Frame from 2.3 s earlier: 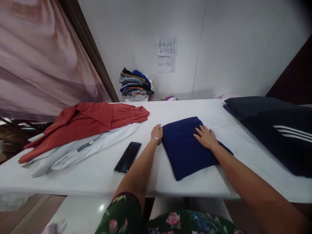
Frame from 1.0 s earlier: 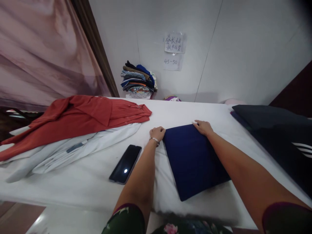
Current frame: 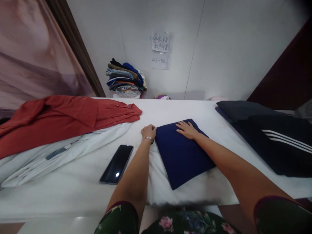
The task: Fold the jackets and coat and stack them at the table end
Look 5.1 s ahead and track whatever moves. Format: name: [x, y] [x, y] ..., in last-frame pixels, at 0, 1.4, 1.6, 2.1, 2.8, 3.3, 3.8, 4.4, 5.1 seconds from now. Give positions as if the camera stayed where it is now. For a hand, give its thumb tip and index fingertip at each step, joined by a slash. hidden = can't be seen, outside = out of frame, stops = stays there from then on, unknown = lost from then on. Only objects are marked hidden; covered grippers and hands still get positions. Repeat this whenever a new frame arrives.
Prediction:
left hand: [155, 128]/[155, 128] [178, 136]/[176, 134] [181, 136]/[183, 133] [186, 147]/[184, 139] [187, 151]/[182, 139] [188, 161]/[183, 148] unknown

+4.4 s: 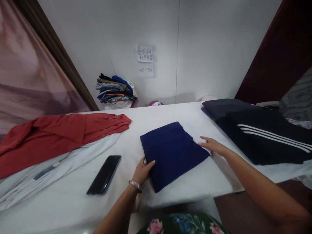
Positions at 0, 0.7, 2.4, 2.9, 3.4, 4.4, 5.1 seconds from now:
folded navy jacket: [172, 153] [164, 154] [230, 103] [229, 104] [229, 105] [226, 105] [226, 105]
left hand: [156, 161]/[151, 155] [149, 159]/[147, 152] [217, 104]/[214, 108] [224, 108]/[219, 110] unknown
right hand: [198, 142]/[199, 137] [199, 141]/[194, 129] [257, 104]/[262, 102] [253, 107]/[259, 103] [254, 105]/[257, 104] [252, 147]/[251, 137] [175, 171]/[169, 161]

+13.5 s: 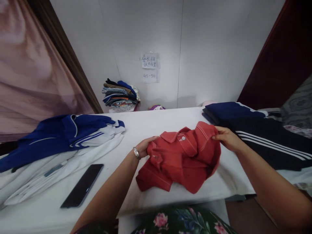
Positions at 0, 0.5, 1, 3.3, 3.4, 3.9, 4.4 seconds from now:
red button-up jacket: [179, 159] [172, 89] [168, 148] [167, 133] [166, 143] [169, 153] [169, 153]
left hand: [158, 137]/[161, 140] [128, 14]/[132, 18] [149, 93]/[152, 92] [124, 82]/[119, 81] [143, 102]/[141, 99] [153, 144]/[151, 139] [147, 145]/[145, 141]
right hand: [211, 138]/[206, 129] [221, 64]/[217, 53] [191, 113]/[187, 109] [212, 68]/[214, 67] [192, 98]/[192, 93] [186, 141]/[184, 136] [200, 147]/[201, 140]

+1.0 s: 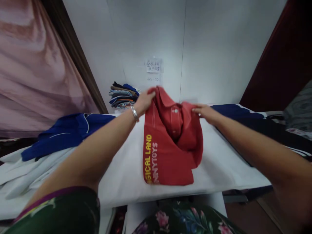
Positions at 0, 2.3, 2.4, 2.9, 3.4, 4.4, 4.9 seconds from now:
red button-up jacket: [172, 140] [170, 129] [169, 139] [171, 150] stops
left hand: [156, 94]/[157, 92] [133, 84]/[128, 83] [149, 102]/[146, 100] [156, 141]/[155, 137] [151, 142]/[149, 139] [155, 148]/[152, 142] [155, 148]/[152, 143]
right hand: [192, 112]/[188, 108] [211, 72]/[213, 71] [193, 99]/[193, 94] [188, 140]/[186, 135] [201, 145]/[202, 139] [217, 153]/[213, 150] [223, 156]/[219, 150]

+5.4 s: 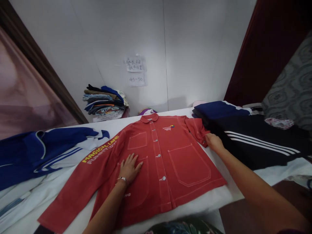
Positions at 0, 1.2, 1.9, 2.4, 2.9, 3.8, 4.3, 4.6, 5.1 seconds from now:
red button-up jacket: [159, 162] [157, 165] [157, 164] [150, 167] [149, 167] [147, 165] stops
left hand: [141, 163]/[138, 156] [166, 144]/[172, 144] [157, 95]/[159, 100] unknown
right hand: [205, 137]/[202, 137] [177, 137]/[174, 131] [205, 161]/[203, 149] [163, 184]/[155, 171] [166, 175]/[165, 163] [176, 163]/[173, 152] [160, 147]/[159, 136] [153, 136]/[156, 127] [155, 134]/[160, 129]

